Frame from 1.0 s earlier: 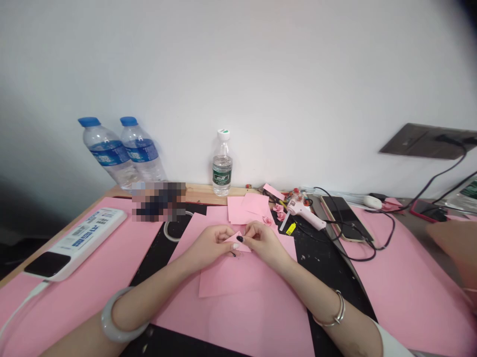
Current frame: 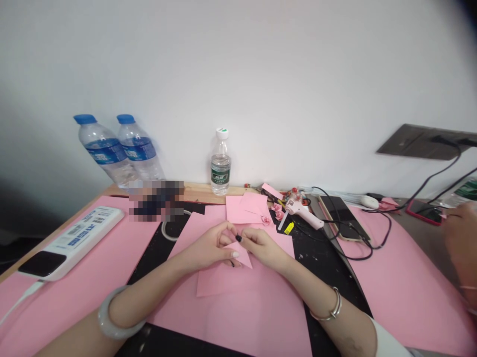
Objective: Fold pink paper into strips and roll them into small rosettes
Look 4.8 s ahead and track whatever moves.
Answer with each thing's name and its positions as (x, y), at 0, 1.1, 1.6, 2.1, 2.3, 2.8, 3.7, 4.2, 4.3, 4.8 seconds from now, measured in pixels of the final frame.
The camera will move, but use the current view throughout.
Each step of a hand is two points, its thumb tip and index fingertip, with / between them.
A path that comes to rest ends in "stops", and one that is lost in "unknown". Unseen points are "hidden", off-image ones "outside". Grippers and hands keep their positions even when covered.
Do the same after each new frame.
small folded pink paper: (238, 252) (235, 245) (235, 242) (237, 231) (238, 231) (237, 236) (231, 231) stops
left hand: (242, 255)/(237, 238) (243, 244)/(236, 227) (240, 234)/(231, 212) (240, 233)/(234, 234) (240, 234)/(232, 238) (241, 236)/(234, 240) (238, 233)/(237, 230) (237, 234)/(234, 236) stops
right hand: (237, 237)/(252, 248) (235, 236)/(241, 254) (237, 237)/(244, 250) (240, 233)/(245, 235) (243, 232)/(248, 228) (244, 230)/(250, 236) (247, 235)/(235, 231) (244, 237)/(230, 230) stops

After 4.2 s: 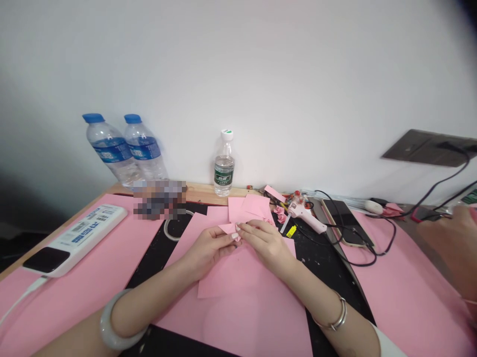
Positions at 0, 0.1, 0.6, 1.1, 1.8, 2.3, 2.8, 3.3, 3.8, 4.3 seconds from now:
left hand: (240, 236)/(236, 237) (241, 237)/(236, 238) (241, 238)/(238, 238) (242, 240)/(241, 241) (241, 240)/(239, 239) (242, 241)/(241, 241) (242, 244)/(243, 238) (244, 246)/(245, 246) (248, 249)/(249, 239) (246, 243)/(245, 246)
right hand: (247, 238)/(233, 231) (246, 238)/(232, 231) (246, 238)/(232, 231) (253, 226)/(254, 222) (244, 237)/(248, 240) (242, 238)/(247, 242) (241, 240)/(246, 241) (245, 236)/(245, 245) (242, 233)/(246, 251) (244, 232)/(246, 249)

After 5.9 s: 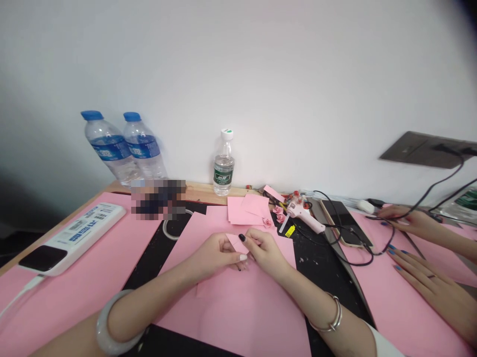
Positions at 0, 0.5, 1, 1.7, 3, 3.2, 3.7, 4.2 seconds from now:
left hand: (252, 257)/(247, 259) (232, 222)/(242, 239) (240, 236)/(239, 233) (243, 240)/(242, 233) (246, 245)/(240, 230) (244, 243)/(239, 228) (245, 245)/(240, 231) (247, 248)/(242, 235)
right hand: (241, 236)/(250, 249) (247, 235)/(257, 248) (243, 239)/(242, 245) (242, 234)/(250, 241) (240, 232)/(250, 240) (243, 230)/(250, 240) (243, 234)/(249, 247) (241, 235)/(243, 254)

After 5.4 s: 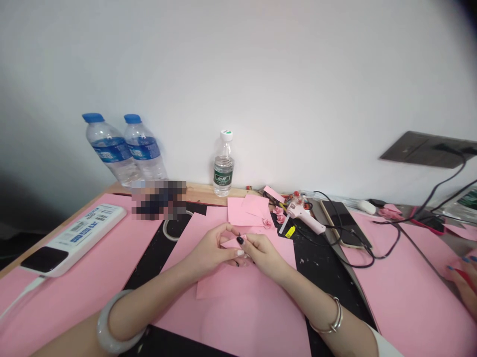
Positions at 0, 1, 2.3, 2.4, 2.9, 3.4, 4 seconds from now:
small folded pink paper: (234, 245) (234, 240) (237, 233) (240, 238) (239, 238) (235, 237) (233, 236)
left hand: (246, 251)/(238, 238) (241, 246)/(230, 250) (241, 237)/(236, 243) (244, 243)/(240, 247) (243, 238)/(239, 241) (239, 234)/(242, 236) (241, 239)/(243, 232)
right hand: (238, 238)/(243, 257) (242, 240)/(243, 249) (246, 231)/(244, 234) (243, 234)/(240, 232) (250, 234)/(238, 233) (245, 239)/(233, 235) (246, 240)/(232, 234)

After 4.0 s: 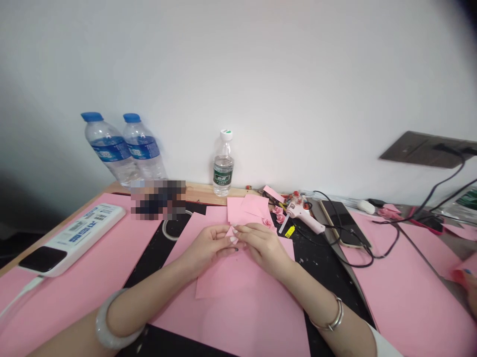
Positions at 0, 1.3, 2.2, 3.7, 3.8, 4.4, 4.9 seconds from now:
small folded pink paper: (233, 236) (240, 248) (235, 236) (238, 238) (238, 239) (237, 241) (234, 238)
left hand: (241, 238)/(243, 232) (243, 247)/(239, 241) (239, 232)/(241, 243) (244, 238)/(239, 232) (243, 238)/(242, 231) (244, 239)/(242, 243) (236, 232)/(242, 235)
right hand: (246, 240)/(233, 234) (241, 236)/(255, 249) (246, 237)/(237, 232) (248, 239)/(241, 232) (249, 238)/(244, 230) (247, 238)/(238, 238) (249, 247)/(233, 237)

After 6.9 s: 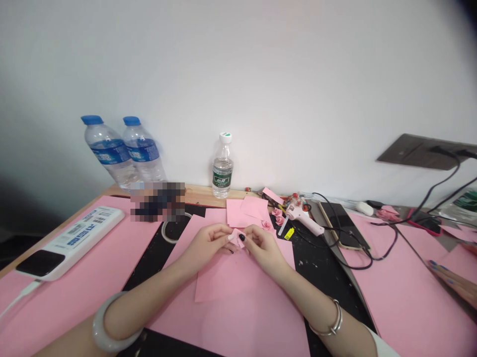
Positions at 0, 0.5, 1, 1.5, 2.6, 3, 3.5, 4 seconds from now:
left hand: (237, 235)/(235, 233) (234, 238)/(239, 233) (227, 243)/(240, 234) (226, 239)/(238, 229) (236, 235)/(231, 257) (237, 237)/(231, 258) (238, 241)/(235, 259) (239, 236)/(234, 253)
right hand: (242, 235)/(247, 245) (239, 237)/(243, 248) (239, 244)/(239, 250) (238, 247)/(238, 251) (239, 239)/(243, 245) (240, 240)/(243, 245) (240, 240)/(243, 245) (242, 236)/(245, 242)

